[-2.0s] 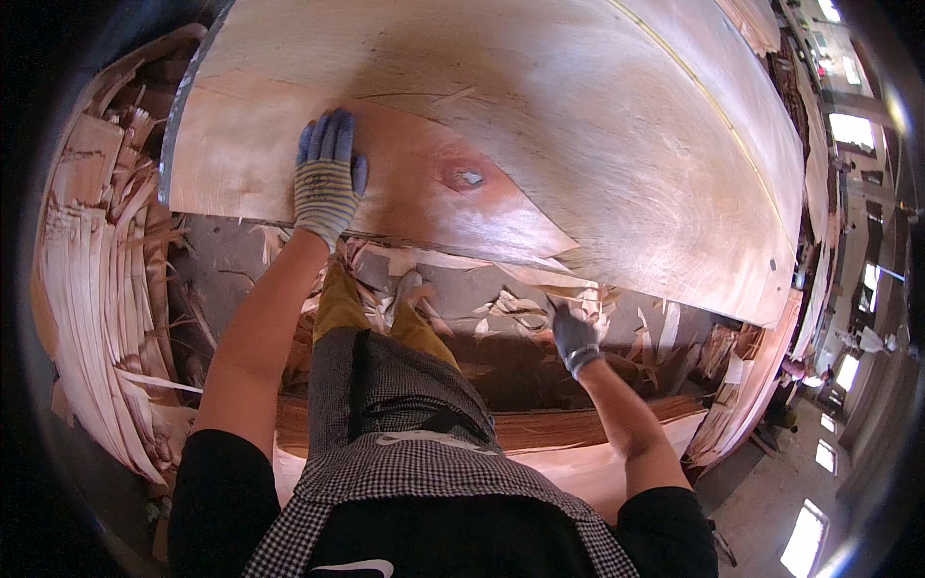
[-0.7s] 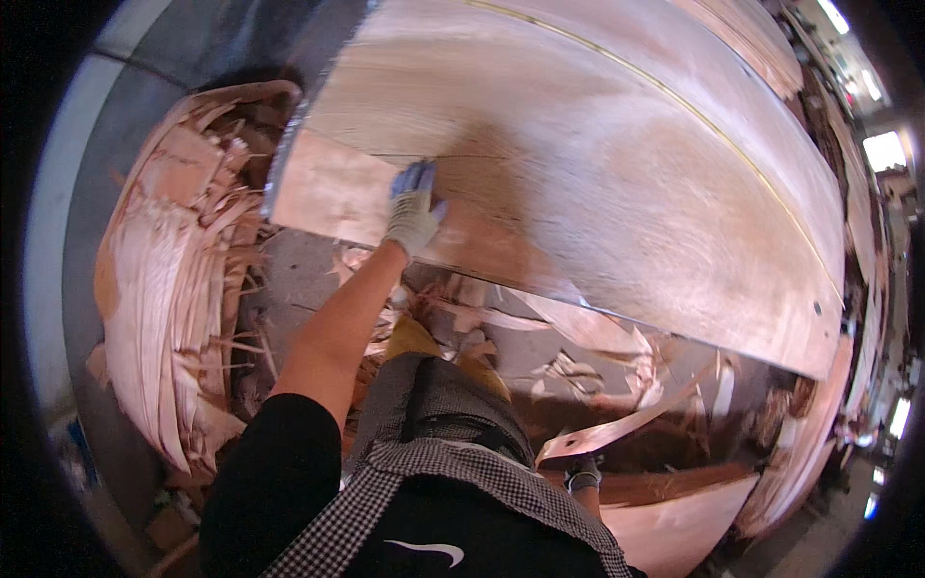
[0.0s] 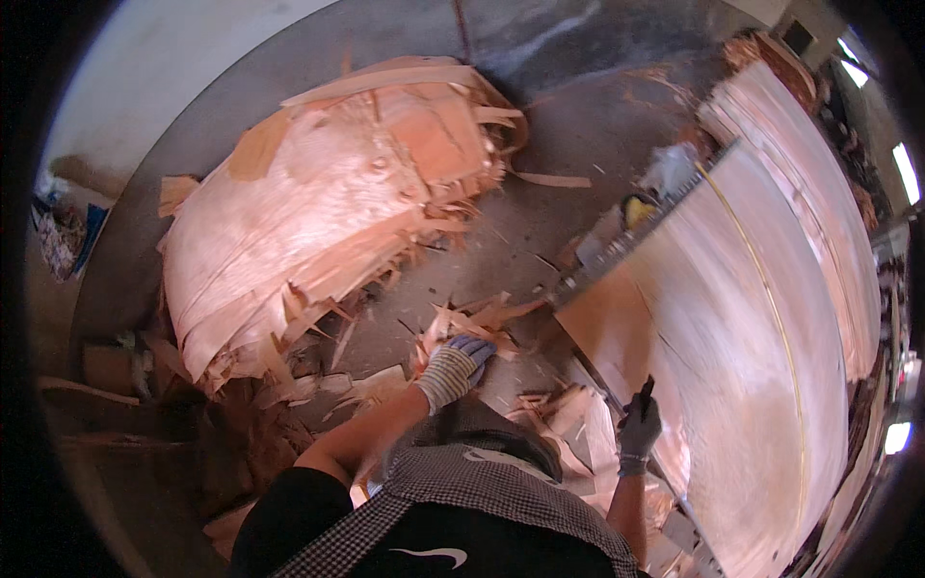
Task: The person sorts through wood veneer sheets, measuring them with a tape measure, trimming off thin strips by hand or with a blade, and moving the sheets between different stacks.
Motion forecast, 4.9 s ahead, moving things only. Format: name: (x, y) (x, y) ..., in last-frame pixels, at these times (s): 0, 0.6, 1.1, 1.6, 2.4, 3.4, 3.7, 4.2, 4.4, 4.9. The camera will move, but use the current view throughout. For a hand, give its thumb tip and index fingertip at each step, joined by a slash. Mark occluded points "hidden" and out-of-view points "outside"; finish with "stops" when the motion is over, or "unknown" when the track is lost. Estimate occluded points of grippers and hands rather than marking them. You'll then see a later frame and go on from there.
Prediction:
utility knife: (646, 390) (628, 341) (661, 333) (464, 60) (471, 196) (421, 11) outside (826, 157) (786, 575) outside
long narrow veneer strip: (347, 90) (347, 90) (365, 94) (323, 10) (355, 118) hidden hidden hidden hidden hidden
tapered veneer piece with knot: hidden hidden hidden hidden hidden (341, 31) outside (729, 70) (870, 387) outside
left hand: (477, 367)/(489, 347) (431, 208)/(437, 194) (284, 120)/(279, 130) (325, 21)/(326, 10) (281, 167)/(285, 174) outside (351, 10)/outside (376, 167)/(387, 155) (377, 159)/(384, 151) (531, 318)/(553, 316)
right hand: (639, 400)/(635, 403) (625, 338)/(629, 346) (652, 344)/(652, 341) (455, 86)/(447, 80) (473, 200)/(468, 194) (407, 30)/(403, 27) outside (880, 138)/(882, 139) unknown

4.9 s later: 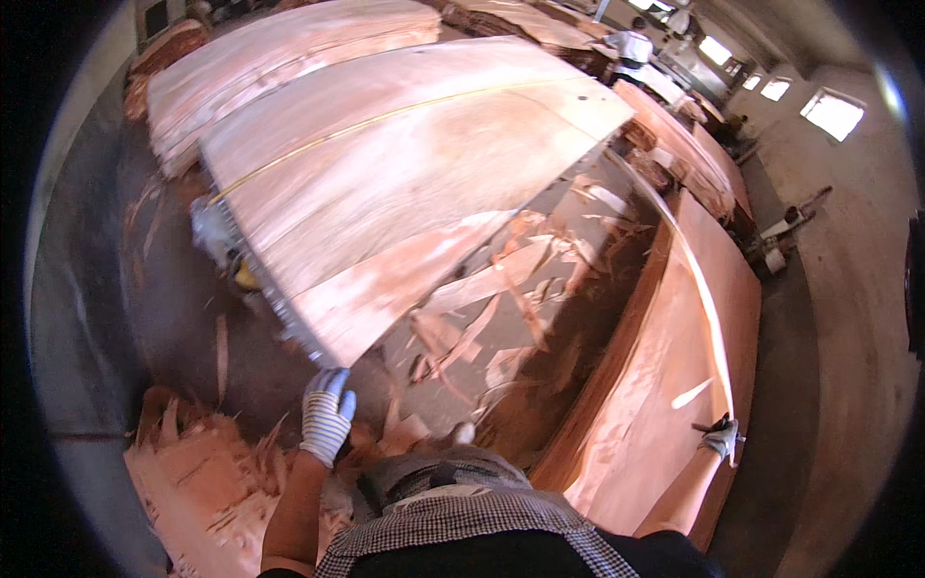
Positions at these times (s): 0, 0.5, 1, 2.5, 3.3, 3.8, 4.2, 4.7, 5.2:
utility knife: (711, 426) (712, 314) (724, 209) (660, 108) (597, 98) (602, 106) (585, 106) (593, 112) (608, 111)
tapered veneer piece with knot: (701, 289) (689, 326) (700, 220) (643, 116) (597, 109) (595, 109) (591, 111) (595, 112) (598, 104)
left hand: (355, 395)/(351, 375) (619, 318)/(614, 294) (679, 237)/(665, 212) (619, 102)/(616, 103) (572, 96)/(567, 85) (596, 107)/(591, 101) (573, 108)/(568, 103) (575, 106)/(569, 103) (594, 103)/(589, 98)
right hand: (740, 422)/(737, 421) (708, 312)/(709, 306) (720, 210)/(719, 206) (658, 108)/(659, 110) (598, 98)/(598, 99) (603, 105)/(601, 105) (588, 105)/(584, 105) (597, 111)/(592, 111) (611, 109)/(608, 110)

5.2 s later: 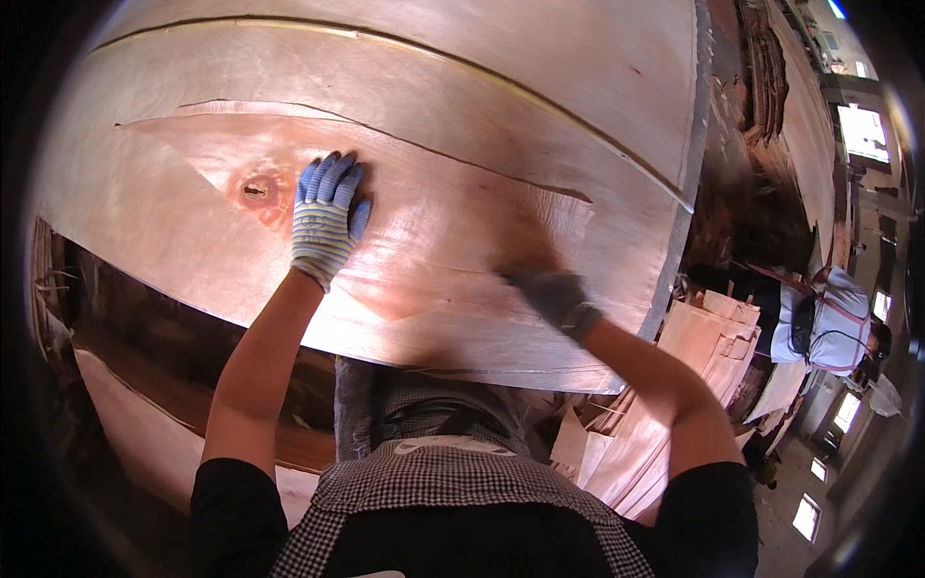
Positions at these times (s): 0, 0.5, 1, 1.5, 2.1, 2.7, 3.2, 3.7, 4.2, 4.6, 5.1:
utility knife: (506, 275) (300, 141) (469, 190) (602, 265) (486, 226) (497, 189) (479, 186) (258, 9) hidden hidden (242, 345)
tapered veneer piece with knot: (383, 217) (321, 202) (341, 208) (389, 225) (356, 223) (309, 297) (239, 435) hidden hidden hidden hidden
white perforated tape strip: hidden hidden hidden hidden hidden hidden hidden hidden hidden (124, 39) (291, 265)
left hand: (365, 197)/(364, 166) (375, 204)/(365, 169) (373, 202)/(369, 167) (365, 199)/(361, 164) (363, 198)/(351, 159) (205, 463)/(201, 460) (204, 434)/(204, 419) unknown
right hand: (521, 282)/(511, 272) (319, 148)/(326, 140) (476, 199)/(484, 190) (595, 266)/(601, 261) (486, 250)/(492, 240) (488, 203)/(500, 205) (455, 187)/(475, 204) (253, 23)/(269, 22) unknown

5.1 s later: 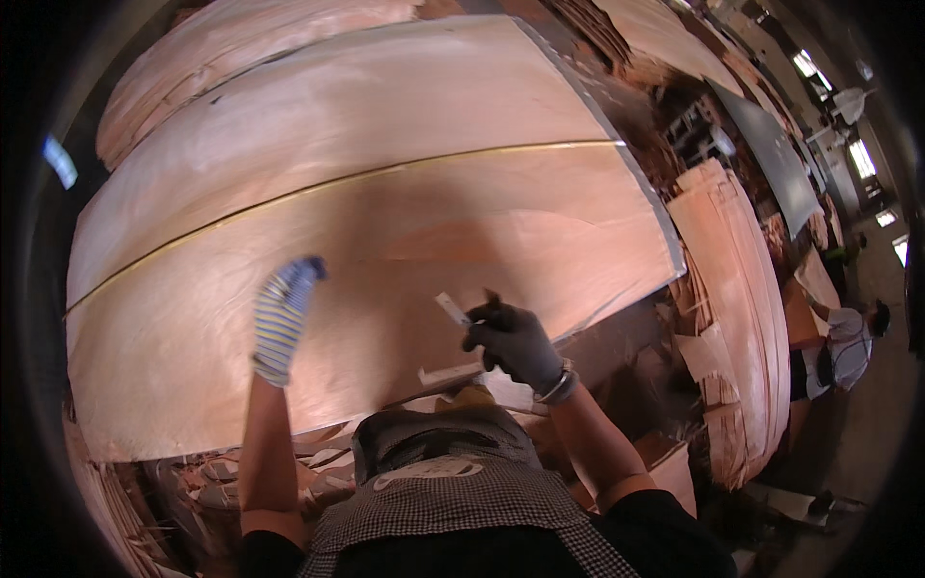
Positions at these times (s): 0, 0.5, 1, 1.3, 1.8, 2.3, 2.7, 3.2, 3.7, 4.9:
utility knife: (494, 306) (611, 216) (595, 238) (625, 225) (457, 263) (407, 260) (501, 257) (515, 211) (649, 294) (634, 272)
white perforated tape strip: (455, 312) (579, 220) (552, 272) (610, 273) (449, 296) (410, 291) (491, 281) (570, 285) (645, 290) (615, 284)
left hand: (312, 268)/(317, 262) (557, 222)/(555, 206) (580, 246)/(583, 235) (582, 256)/(587, 246) (404, 284)/(401, 267) (390, 282)/(386, 262) (432, 279)/(430, 259) (495, 236)/(495, 217) (585, 316)/(594, 296) (613, 310)/(618, 289)
right hand: (475, 326)/(472, 323) (600, 224)/(599, 230) (588, 244)/(588, 250) (623, 230)/(622, 230) (452, 273)/(453, 278) (398, 272)/(402, 277) (485, 263)/(491, 276) (505, 218)/(507, 229) (646, 292)/(643, 291) (630, 283)/(626, 284)

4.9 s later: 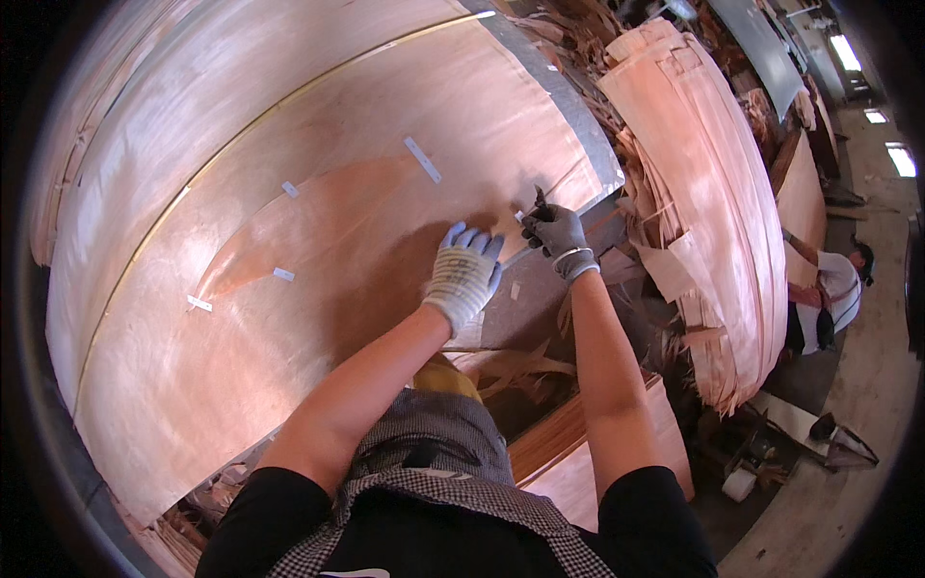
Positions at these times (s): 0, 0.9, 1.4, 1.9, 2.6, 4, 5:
utility knife: (541, 202) (412, 327) hidden hidden (90, 485) (178, 526) (163, 498)
white perforated tape strip: hidden hidden hidden hidden (66, 421) hidden (171, 501)
left hand: (500, 274)/(505, 241) (221, 398)/(198, 388) (169, 431)/(158, 419) unknown
right hand: (533, 220)/(530, 221) (398, 334)/(414, 342) unknown

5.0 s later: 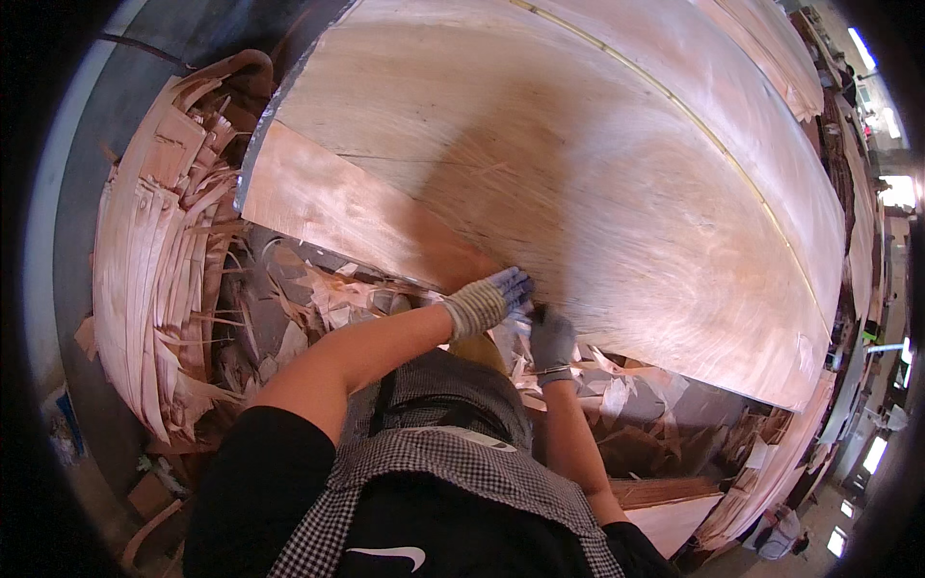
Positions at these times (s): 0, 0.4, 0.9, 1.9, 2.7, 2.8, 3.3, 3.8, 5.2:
utility knife: (539, 311) (504, 303) (461, 228) (488, 198) (308, 143) (304, 153) (303, 265) (325, 303) (309, 252)
white perforated tape strip: (523, 321) (486, 348) (444, 260) (483, 225) (320, 161) (303, 156) (304, 133) (304, 133) hidden
large veneer sheet: (593, 188) (593, 188) (593, 188) (593, 188) (593, 188) (593, 188) (593, 188) (593, 188) (431, 91)
left hand: (505, 311)/(527, 294) (406, 250)/(415, 231) (412, 236)/(431, 215) (459, 201)/(471, 176) (277, 159)/(299, 133) (282, 155)/(301, 130) (280, 201)/(300, 165) (264, 217)/(283, 206) (278, 155)/(286, 154)
right hand: (532, 313)/(541, 316) (485, 312)/(485, 318) (456, 233)/(461, 235) (483, 199)/(488, 197) (294, 141)/(296, 148) (290, 150)/(291, 157) (288, 262)/(305, 265) (317, 296)/(325, 304) (300, 233)/(308, 235)

